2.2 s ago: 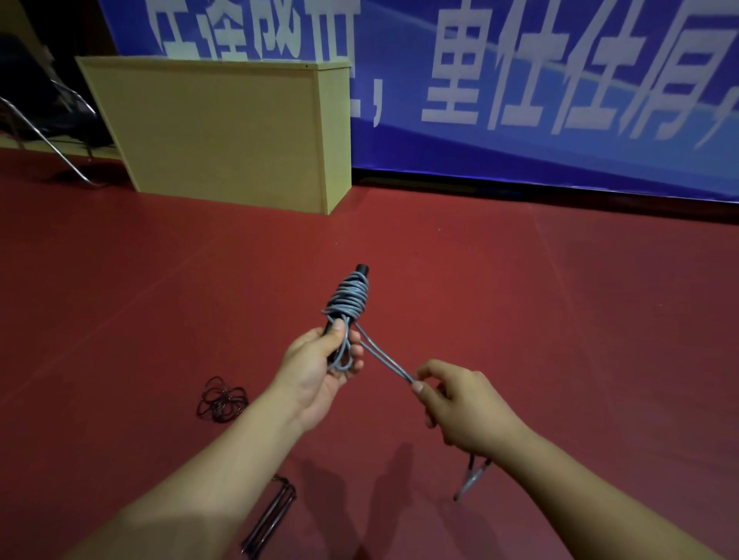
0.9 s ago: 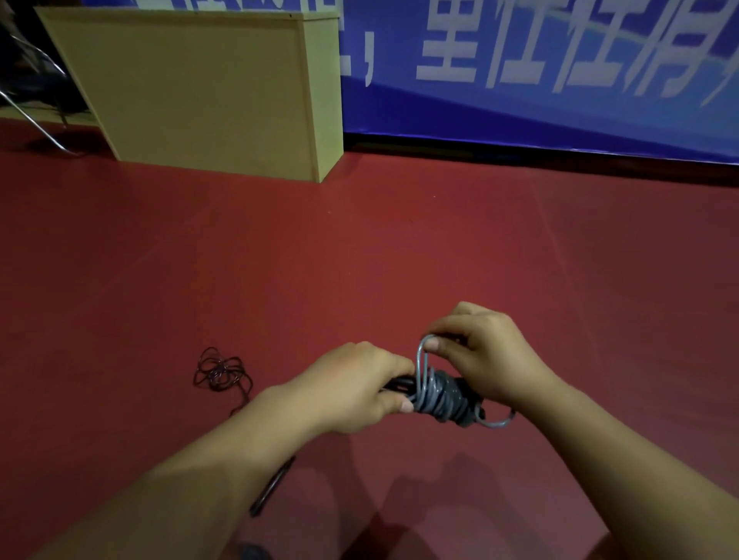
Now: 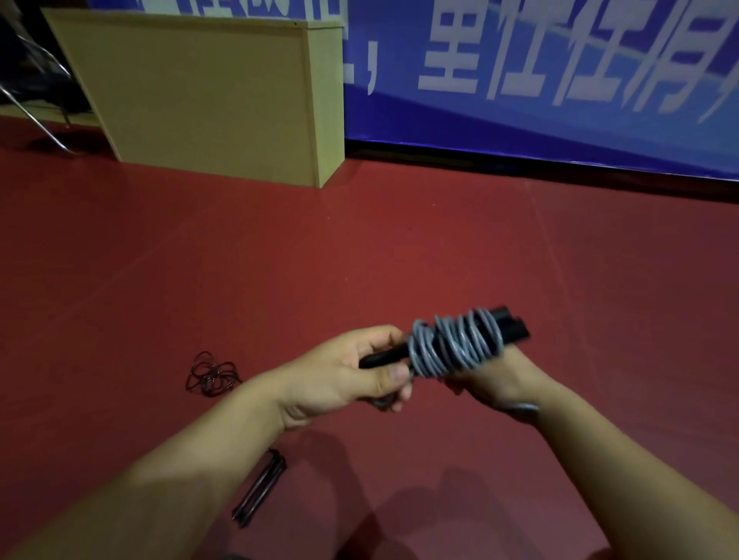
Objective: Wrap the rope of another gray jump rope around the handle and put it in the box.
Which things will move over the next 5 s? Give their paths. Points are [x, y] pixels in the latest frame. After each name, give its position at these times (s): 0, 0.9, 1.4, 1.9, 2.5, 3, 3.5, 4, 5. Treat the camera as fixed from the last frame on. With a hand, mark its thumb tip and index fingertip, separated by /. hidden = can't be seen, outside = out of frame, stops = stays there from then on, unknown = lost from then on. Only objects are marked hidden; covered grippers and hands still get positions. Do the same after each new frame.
gray jump rope with black handles: [450, 345] [351, 303] [373, 342] [420, 426] [450, 397] [398, 295] [395, 319] [395, 341] [393, 356]
left hand: [409, 373]/[416, 363] [338, 324]/[338, 336] [356, 360]/[340, 360] [386, 412]/[397, 406] [410, 392]/[418, 390] [370, 307]/[381, 324] [371, 323]/[370, 342] [377, 355]/[366, 350] [388, 297]/[401, 311]
right hand: [431, 366]/[437, 363] [381, 368]/[403, 385] [387, 369]/[392, 373] [411, 370]/[408, 375] [423, 358]/[419, 358] [389, 355]/[388, 359] [388, 356]/[419, 367] [389, 369]/[400, 373] [405, 317]/[403, 323]

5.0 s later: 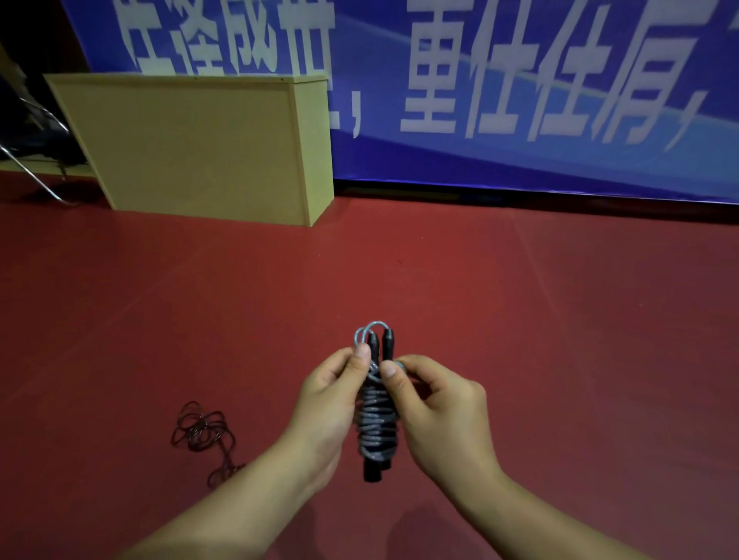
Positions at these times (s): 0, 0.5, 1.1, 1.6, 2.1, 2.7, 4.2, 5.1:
gray jump rope with black handles: [376, 410] [361, 392] [383, 379] [388, 381] [398, 382] [391, 381] [314, 365] outside
left hand: [369, 346]/[383, 360] [343, 354]/[346, 387] [372, 363]/[367, 389] [378, 371]/[376, 393] [386, 372]/[380, 396] [383, 379]/[377, 414] [315, 385]/[298, 400] outside
right hand: [386, 368]/[384, 374] [368, 392]/[367, 387] [390, 365]/[394, 392] [395, 360]/[395, 396] [398, 357]/[413, 389] [409, 347]/[400, 377] [323, 358]/[326, 362] outside

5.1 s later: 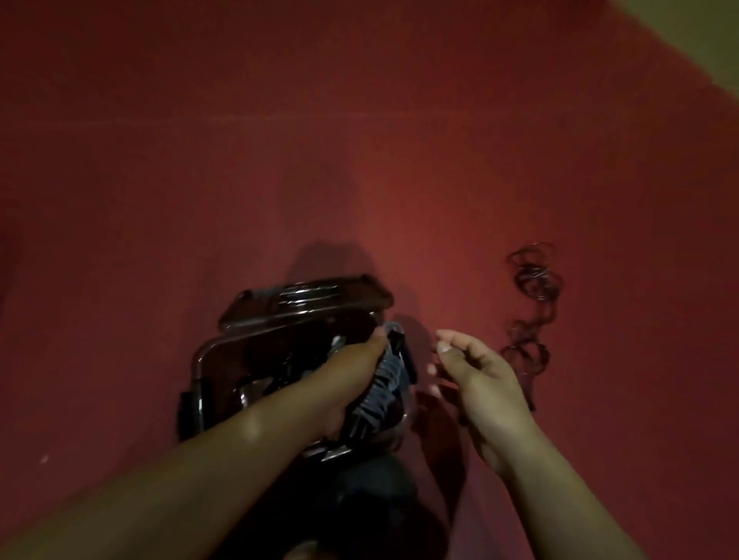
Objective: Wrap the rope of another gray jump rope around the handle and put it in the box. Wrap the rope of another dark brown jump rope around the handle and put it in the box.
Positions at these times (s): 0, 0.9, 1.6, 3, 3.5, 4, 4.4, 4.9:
gray jump rope with black handles: [381, 390] [319, 373] [315, 365] hidden hidden hidden hidden hidden
dark brown jump rope: [531, 329] [531, 329] [521, 404] hidden hidden hidden outside hidden
left hand: [390, 324]/[404, 359] [314, 379]/[303, 350] [511, 416]/[492, 378] unknown
right hand: [438, 345]/[431, 334] [367, 371]/[364, 363] [523, 438]/[523, 434] unknown

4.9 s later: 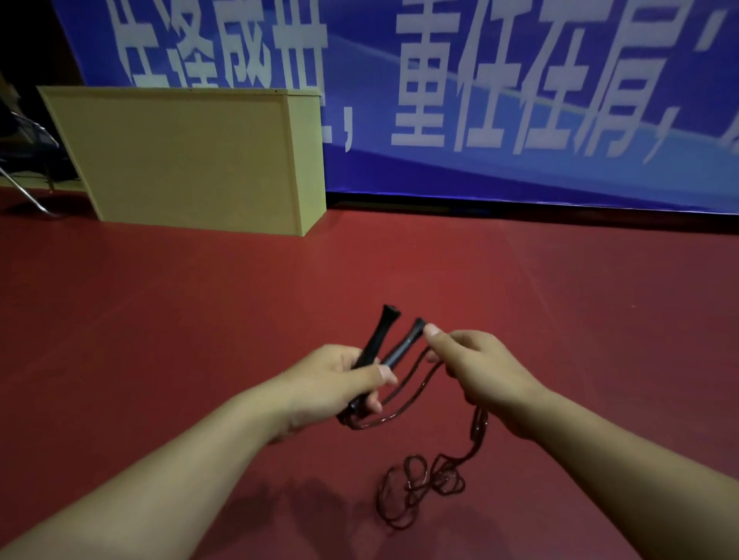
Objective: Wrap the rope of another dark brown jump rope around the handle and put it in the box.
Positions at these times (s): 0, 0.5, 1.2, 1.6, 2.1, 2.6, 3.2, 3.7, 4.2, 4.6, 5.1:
dark brown jump rope: [379, 358] [417, 370] [416, 374] [425, 374] [419, 380] [404, 365] [363, 373] [393, 406] [406, 375] [356, 336] [346, 349]
left hand: [389, 369]/[392, 383] [422, 379]/[414, 403] [437, 400]/[418, 403] [444, 405]/[423, 401] [417, 390]/[421, 417] [389, 383]/[386, 408] [363, 387]/[360, 408] [390, 418]/[388, 450] [407, 393]/[407, 413] [354, 348]/[363, 364] [342, 367]/[348, 371]
right hand: [426, 321]/[432, 363] [418, 292]/[427, 348] [455, 317]/[459, 350] [454, 313]/[458, 350] [440, 324]/[443, 357] [456, 305]/[437, 342] [450, 355]/[479, 376] [455, 334]/[455, 343] [445, 356]/[440, 357] [420, 395]/[421, 400] [442, 389]/[423, 379]

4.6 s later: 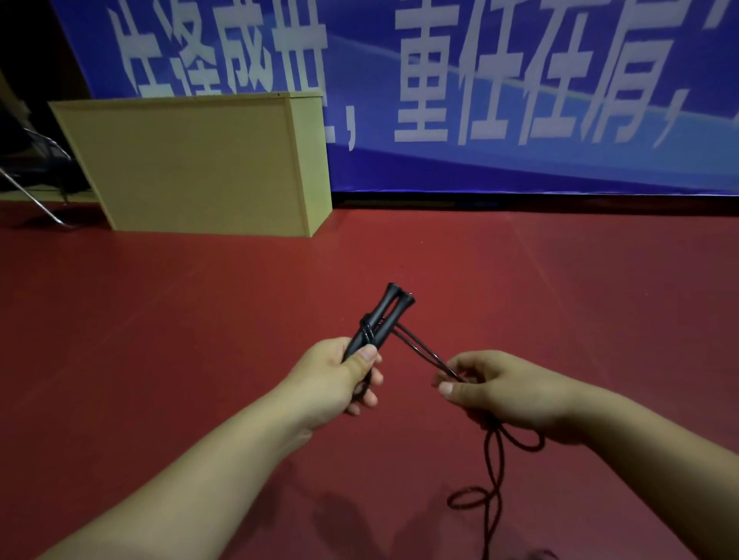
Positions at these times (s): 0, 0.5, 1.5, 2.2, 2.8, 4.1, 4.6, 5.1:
dark brown jump rope: [372, 334] [363, 346] [349, 334] [322, 323] [324, 344] [386, 340] [350, 310] [287, 300]
left hand: [370, 345]/[379, 361] [359, 364]/[365, 368] [357, 343]/[364, 349] [326, 338]/[333, 340] [327, 353]/[334, 358] [385, 360]/[396, 363] [352, 327]/[365, 333] [296, 312]/[308, 316]
right hand: [435, 388]/[436, 394] [457, 382]/[438, 373] [439, 411]/[417, 392] [464, 363]/[469, 375] [432, 413]/[441, 407] [410, 378]/[427, 407] [424, 341]/[430, 370] [430, 388]/[454, 387]

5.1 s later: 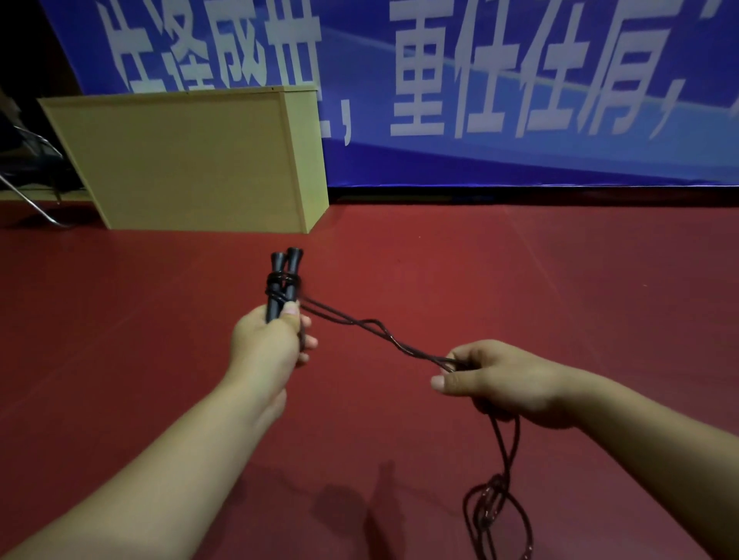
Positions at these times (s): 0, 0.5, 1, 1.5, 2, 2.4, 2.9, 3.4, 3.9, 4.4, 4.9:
dark brown jump rope: [283, 294] [288, 310] [293, 303] [359, 322] [355, 315] [320, 316] [397, 410] [447, 438] [421, 360] [338, 319] [315, 321]
left hand: [293, 306]/[305, 310] [294, 321]/[305, 328] [304, 307]/[317, 302] [362, 330]/[383, 331] [361, 323]/[383, 323] [321, 331]/[331, 330] [383, 420]/[383, 425] [428, 453]/[436, 453] [418, 385]/[432, 377] [338, 339]/[350, 345] [317, 335]/[328, 340]
right hand: [429, 381]/[454, 380] [445, 356]/[437, 372] [446, 372]/[445, 398] [439, 325]/[420, 346] [398, 369]/[398, 368] [422, 357]/[428, 380] [419, 349]/[413, 360] [440, 353]/[450, 342] [425, 380]/[435, 399] [409, 381]/[399, 397] [423, 365]/[419, 384]

